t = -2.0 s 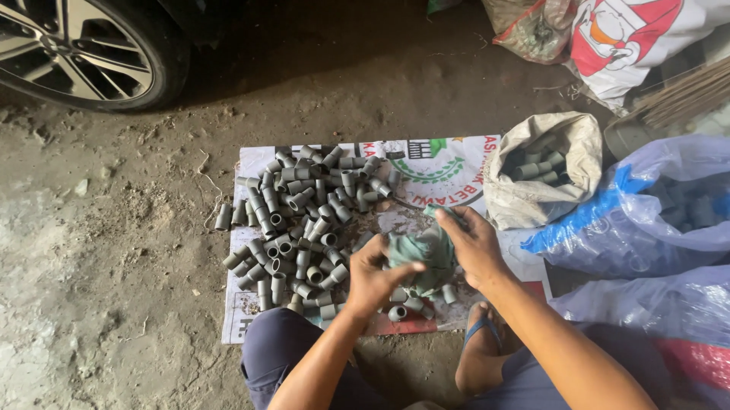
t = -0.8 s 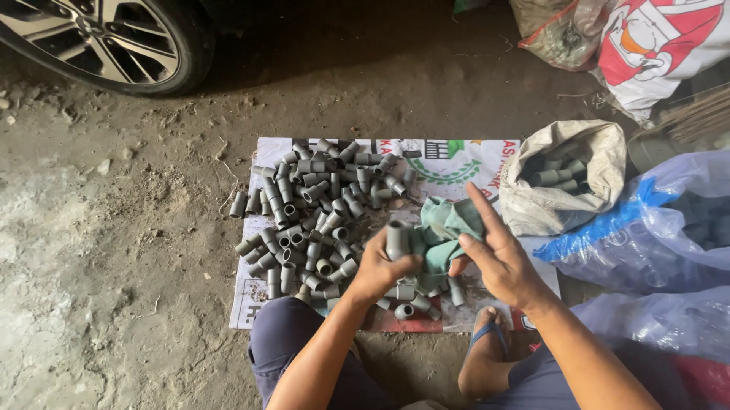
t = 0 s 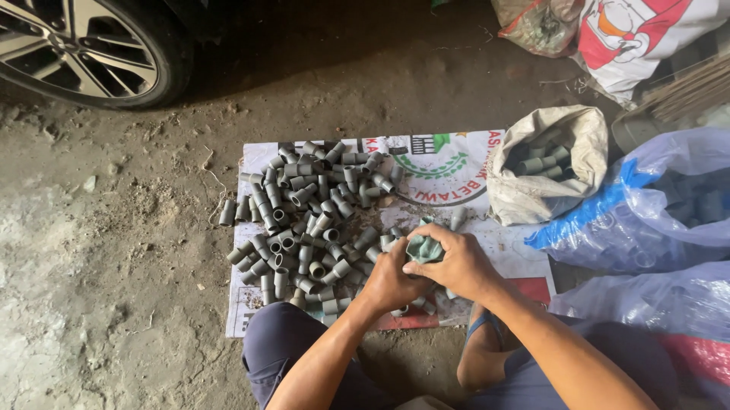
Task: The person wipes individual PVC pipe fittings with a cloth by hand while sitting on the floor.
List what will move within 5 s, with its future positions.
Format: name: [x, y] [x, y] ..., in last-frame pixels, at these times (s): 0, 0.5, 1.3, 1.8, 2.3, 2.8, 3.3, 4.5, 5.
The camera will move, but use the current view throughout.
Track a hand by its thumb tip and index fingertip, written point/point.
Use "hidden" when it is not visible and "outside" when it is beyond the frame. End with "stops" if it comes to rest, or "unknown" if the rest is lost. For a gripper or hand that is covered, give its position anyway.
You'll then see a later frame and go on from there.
green cloth rag: [424, 251] [449, 223] [415, 268] [428, 265] [426, 297] [423, 296] [453, 247] [527, 336] [494, 269]
gray PVC pipe fitting: [397, 254] [403, 261] [406, 268] [405, 267] [404, 266] hidden hidden [478, 223] [421, 207]
left hand: [430, 279]/[418, 255] [423, 281]/[418, 259] [428, 293]/[423, 286] [432, 280]/[420, 244] [395, 249]/[396, 277] [400, 231]/[403, 248] [469, 218]/[459, 212] [467, 189]/[455, 204] [415, 189]/[420, 176]
right hand: [406, 270]/[408, 235] [484, 182]/[477, 179] [403, 269]/[405, 245] [429, 223]/[437, 257] [409, 260]/[416, 264] [429, 227]/[426, 243] [444, 194]/[432, 206] [522, 229]/[508, 219] [476, 223]/[467, 195]

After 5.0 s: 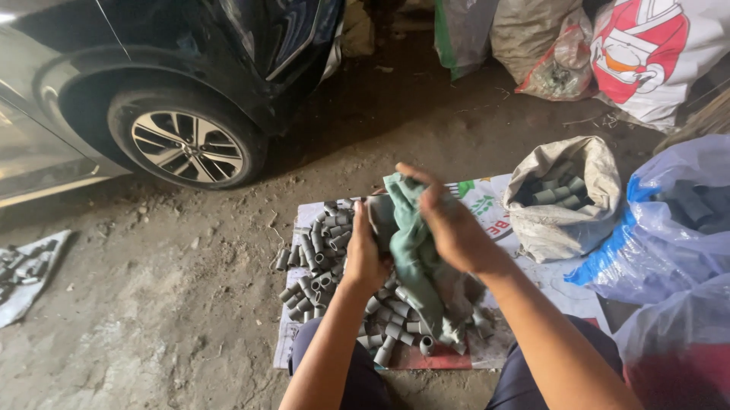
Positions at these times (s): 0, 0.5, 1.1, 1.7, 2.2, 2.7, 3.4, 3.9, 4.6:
green cloth rag: [417, 251] [426, 266] [400, 288] [387, 279] [381, 260] [389, 270] [397, 279] [401, 252] [386, 281]
gray PVC pipe fitting: [380, 216] [382, 230] [385, 246] [379, 242] [372, 233] [372, 249] [374, 253] [374, 250] [384, 249]
left hand: [363, 199]/[384, 196] [391, 237]/[408, 220] [367, 232]/[393, 239] [369, 237]/[383, 229] [341, 236]/[353, 226] [349, 241]/[361, 229] [350, 245]/[365, 231] [347, 242]/[363, 231] [365, 235]/[387, 238]
right hand: [393, 213]/[391, 196] [423, 196]/[427, 220] [382, 225]/[389, 226] [367, 220]/[368, 212] [385, 233]/[389, 236] [376, 240]/[384, 243] [404, 242]/[401, 248] [416, 194]/[403, 220] [371, 254]/[374, 218]

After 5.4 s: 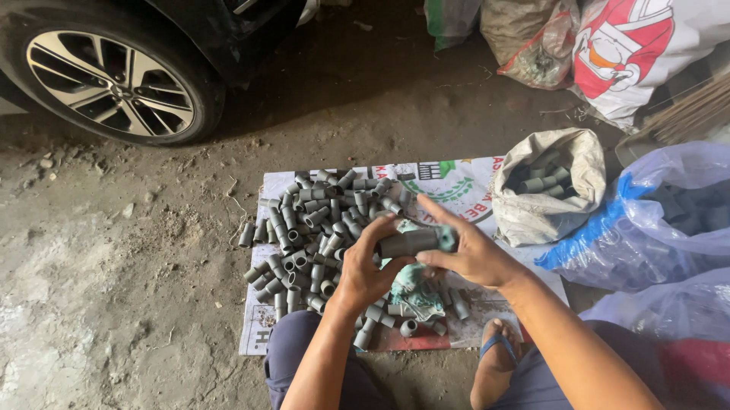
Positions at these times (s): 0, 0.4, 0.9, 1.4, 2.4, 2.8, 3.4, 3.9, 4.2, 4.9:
green cloth rag: [417, 285] [418, 273] [423, 256] [410, 291] [406, 246] [430, 243] [420, 273] [419, 291] [412, 296] [412, 291]
gray PVC pipe fitting: [408, 243] [402, 233] [377, 223] [389, 221] [379, 217] [357, 217] [394, 251] [406, 259] [401, 261] [391, 264]
left hand: [415, 258]/[390, 213] [409, 244]/[400, 221] [367, 223]/[378, 210] [389, 225]/[394, 213] [381, 217]/[380, 194] [375, 225]/[339, 190] [422, 266]/[391, 195] [425, 268]/[403, 240] [380, 227]/[393, 246] [400, 254]/[393, 253]
right hand: [414, 253]/[415, 201] [411, 233]/[413, 203] [423, 208]/[421, 192] [385, 239]/[388, 194] [424, 196]/[430, 169] [462, 177]/[446, 169] [406, 252]/[401, 229] [395, 235]/[410, 256] [388, 239]/[406, 240] [398, 236]/[390, 250]

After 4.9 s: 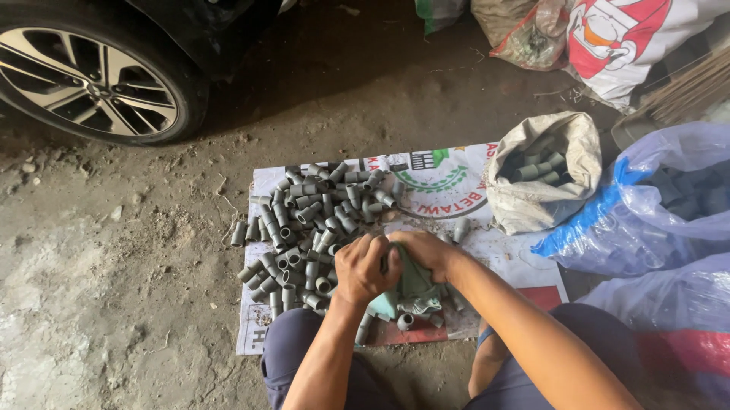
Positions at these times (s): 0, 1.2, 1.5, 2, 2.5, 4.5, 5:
green cloth rag: [408, 289] [411, 274] [422, 265] [401, 268] [415, 263] [419, 265] [416, 269]
gray PVC pipe fitting: [386, 262] [383, 239] [367, 231] [388, 250] hidden [436, 213] [431, 212]
left hand: [394, 252]/[387, 251] [393, 234]/[384, 233] [388, 235]/[365, 223] [411, 257]/[402, 244] [402, 271]/[400, 262] unknown
right hand: [392, 233]/[385, 247] [394, 239]/[395, 196] [414, 215]/[410, 201] [420, 232]/[411, 180] [388, 273]/[380, 238] [443, 224]/[425, 209] [422, 228]/[425, 216]

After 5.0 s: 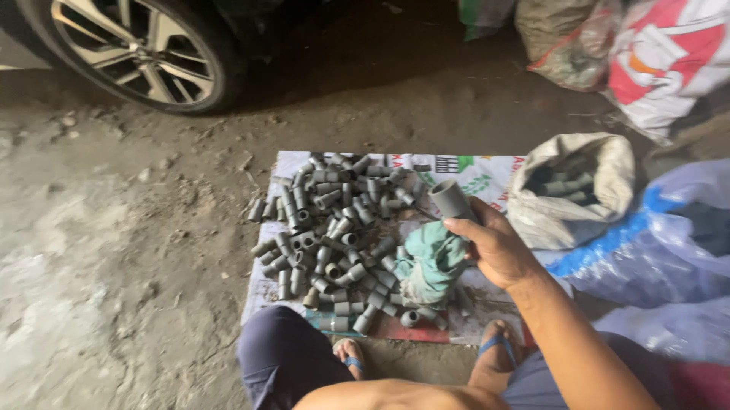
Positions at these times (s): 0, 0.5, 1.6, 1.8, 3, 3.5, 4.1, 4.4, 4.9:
green cloth rag: [431, 260] [423, 256] [404, 269] [408, 282] [416, 252] [391, 265] [386, 253] [393, 252] [400, 261]
gray PVC pipe fitting: [454, 207] [450, 205] [398, 242] [409, 262] [432, 225] [451, 230] [665, 182] outside [729, 198]
left hand: [518, 294]/[532, 303] [521, 389]/[529, 402] [403, 251]/[397, 239] [409, 278]/[401, 261] [423, 260]/[404, 221] [388, 227]/[396, 236] [383, 233]/[377, 249] [380, 229]/[387, 229] [388, 235]/[386, 253]
right hand: [444, 220]/[447, 210] [438, 222]/[441, 211] [404, 239]/[397, 196] [398, 257]/[391, 222] [444, 203]/[431, 226] [448, 240]/[448, 219] [696, 181]/[645, 194] [720, 205]/[723, 204] [713, 197]/outside

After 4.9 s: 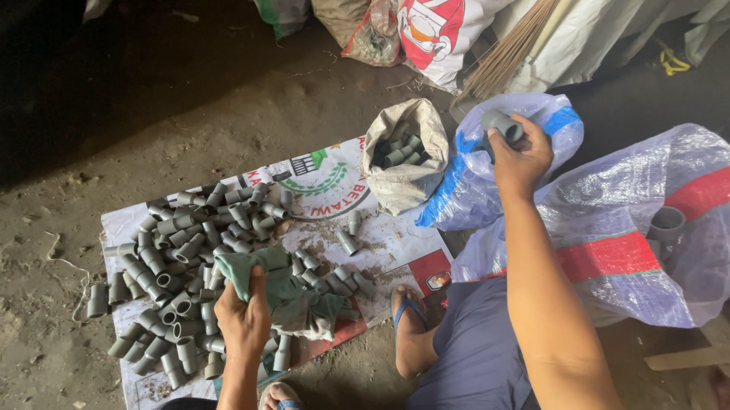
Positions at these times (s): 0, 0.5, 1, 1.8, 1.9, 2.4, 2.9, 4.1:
green cloth rag: [283, 292] [279, 296] [296, 282] [305, 271] [300, 270] [330, 284] [332, 268] [330, 272]
gray PVC pipe fitting: [503, 128] [507, 143] hidden hidden hidden hidden hidden hidden
left hand: [258, 271]/[265, 289] [257, 273]/[253, 305] [297, 274]/[306, 289] [292, 275]/[290, 274] [306, 282]/[305, 276] [329, 300]/[312, 294] [292, 273]/[291, 282] [290, 284]/[293, 269]
right hand: [494, 130]/[511, 117] [503, 145]/[544, 139] [329, 295]/[308, 250] [334, 273]/[337, 262] [334, 295]/[314, 251] [349, 279]/[356, 259] [357, 263]/[362, 240] [349, 257]/[348, 245]

